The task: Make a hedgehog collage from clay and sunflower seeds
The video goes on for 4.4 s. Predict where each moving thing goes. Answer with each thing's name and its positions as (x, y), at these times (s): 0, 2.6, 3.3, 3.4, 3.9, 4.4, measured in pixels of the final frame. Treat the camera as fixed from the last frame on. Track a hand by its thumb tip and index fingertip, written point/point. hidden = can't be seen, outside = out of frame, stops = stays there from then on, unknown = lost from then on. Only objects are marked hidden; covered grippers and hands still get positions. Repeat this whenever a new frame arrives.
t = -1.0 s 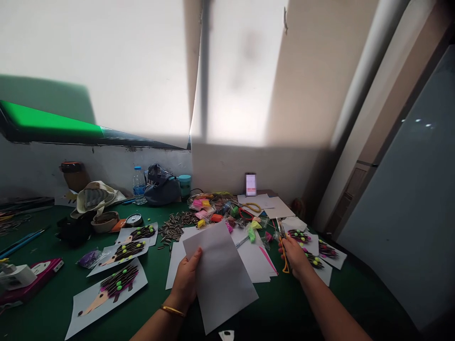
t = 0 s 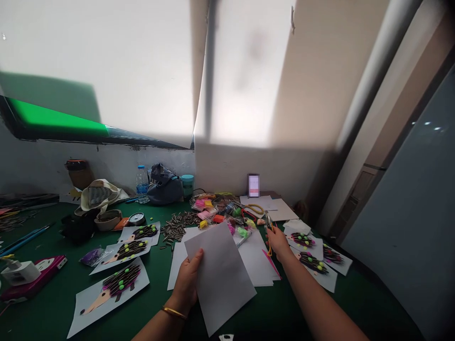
white paper sheet: (220, 278) (247, 249) (223, 240) (224, 244) (230, 237) (227, 240)
white paper sheet: hidden (217, 261) (227, 273) stops
left hand: (204, 249)/(206, 249) (233, 267)/(237, 256) (215, 244)/(216, 241) (217, 246)/(217, 241) (211, 237)/(220, 234) (216, 243)/(217, 238)

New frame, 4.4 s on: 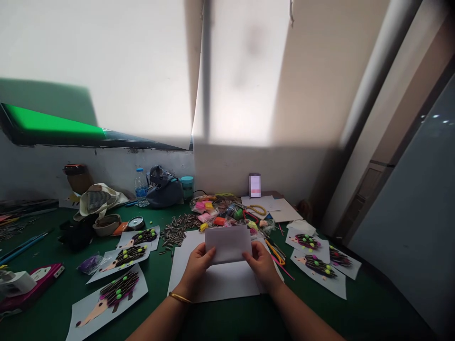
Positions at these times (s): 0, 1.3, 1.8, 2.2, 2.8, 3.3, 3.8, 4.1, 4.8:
white paper sheet: (228, 243) (236, 261) (236, 261) (236, 261) (236, 261) (240, 272) (231, 252) (232, 255) (231, 261)
left hand: (217, 247)/(218, 242) (223, 254)/(225, 253) (223, 254)/(225, 254) (223, 254)/(225, 254) (223, 254)/(225, 254) (228, 257)/(231, 257) (230, 252)/(230, 247) (223, 250)/(224, 257) (218, 246)/(219, 244)
right hand: (244, 251)/(244, 246) (247, 247)/(247, 245) (248, 247)/(247, 246) (247, 247)/(247, 246) (248, 247)/(246, 247) (249, 260)/(247, 265) (241, 249)/(237, 252) (243, 250)/(238, 252) (242, 254)/(236, 254)

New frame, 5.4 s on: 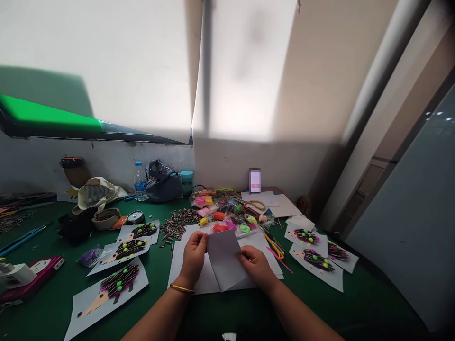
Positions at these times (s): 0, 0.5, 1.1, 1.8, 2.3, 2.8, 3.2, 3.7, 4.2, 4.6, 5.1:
yellow utility knife: (274, 246) (274, 246) (274, 246) (274, 246) (274, 246) (274, 246) (274, 246) (274, 246) (274, 246) (270, 238) (266, 232)
white paper sheet: (227, 260) (232, 249) (235, 243) (228, 251) (232, 269) (234, 265) (232, 270) (231, 268) (234, 248) (216, 231) (204, 232)
left hand: (209, 234)/(209, 239) (226, 246)/(225, 249) (223, 243)/(223, 253) (216, 239)/(220, 242) (227, 255)/(226, 264) (212, 243)/(217, 248) (226, 251)/(228, 258) (223, 252)/(225, 257) (211, 237)/(213, 226) (213, 232)/(213, 228) (202, 233)/(201, 226)
right hand: (237, 253)/(231, 253) (244, 247)/(238, 246) (246, 245)/(240, 242) (251, 241)/(253, 225) (238, 256)/(234, 259) (247, 252)/(243, 257) (242, 255)/(239, 260) (239, 257)/(234, 253) (251, 236)/(244, 242) (262, 237)/(259, 226) (267, 236)/(266, 223)

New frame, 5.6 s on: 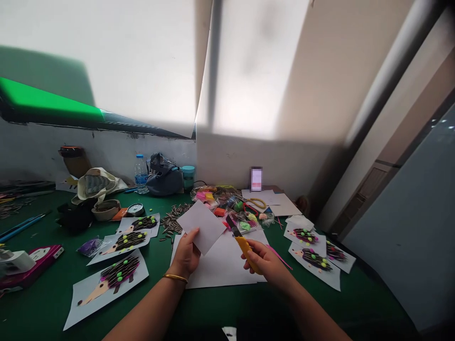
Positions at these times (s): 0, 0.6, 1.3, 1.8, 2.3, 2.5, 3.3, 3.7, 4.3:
yellow utility knife: (243, 244) (239, 255) (240, 252) (239, 248) (240, 252) (240, 251) (243, 251) stops
right hand: (247, 250)/(241, 241) (245, 260)/(236, 256) (240, 262)/(236, 249) (241, 257)/(237, 247) (242, 259)/(238, 249) (241, 259)/(237, 250) (245, 260)/(241, 250) (246, 259)/(242, 249) (249, 260)/(243, 253)

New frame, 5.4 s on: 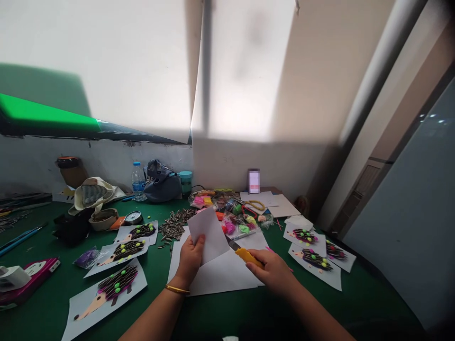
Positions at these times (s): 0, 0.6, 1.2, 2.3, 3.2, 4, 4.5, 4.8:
yellow utility knife: (243, 254) (244, 251) (244, 249) (242, 249) (242, 249) (243, 245) (265, 236) (269, 238)
white paper sheet: (209, 234) (212, 236) (215, 238) (216, 245) (216, 248) (220, 251) (216, 248) (216, 248)
left hand: (205, 234)/(205, 233) (209, 237)/(209, 235) (211, 237)/(211, 236) (211, 241)/(213, 233) (211, 237)/(211, 235) (215, 240)/(215, 239) (210, 237)/(210, 236) (210, 237)/(210, 236)
right hand: (248, 263)/(242, 254) (247, 260)/(242, 251) (247, 257)/(244, 246) (243, 256)/(240, 245) (242, 256)/(239, 246) (244, 251)/(241, 241) (265, 241)/(266, 232) (273, 242)/(273, 235)

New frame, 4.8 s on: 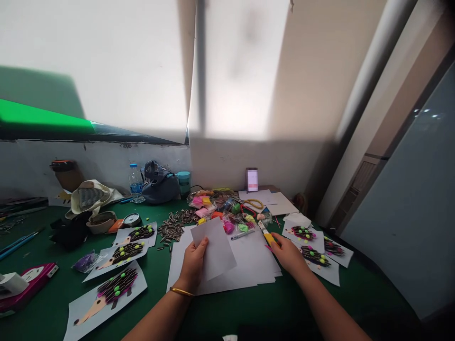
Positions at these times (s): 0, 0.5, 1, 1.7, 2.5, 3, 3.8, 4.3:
yellow utility knife: (268, 237) (268, 236) (275, 238) (274, 230) (274, 236) (273, 240) stops
white paper sheet: (215, 248) (216, 246) (218, 248) (216, 247) (213, 244) (207, 235) (220, 261) (223, 261)
left hand: (209, 237)/(209, 236) (210, 237)/(210, 235) (211, 238)/(211, 235) (208, 237)/(209, 234) (205, 235)/(206, 234) (201, 235)/(200, 231) (197, 234)/(195, 229) (217, 270)/(219, 252)
right hand: (272, 240)/(272, 233) (272, 241)/(272, 235) (274, 227)/(272, 233) (276, 238)/(274, 228) (258, 221)/(256, 223) (235, 245)/(229, 244) (235, 252)/(228, 250) (237, 251)/(232, 238)

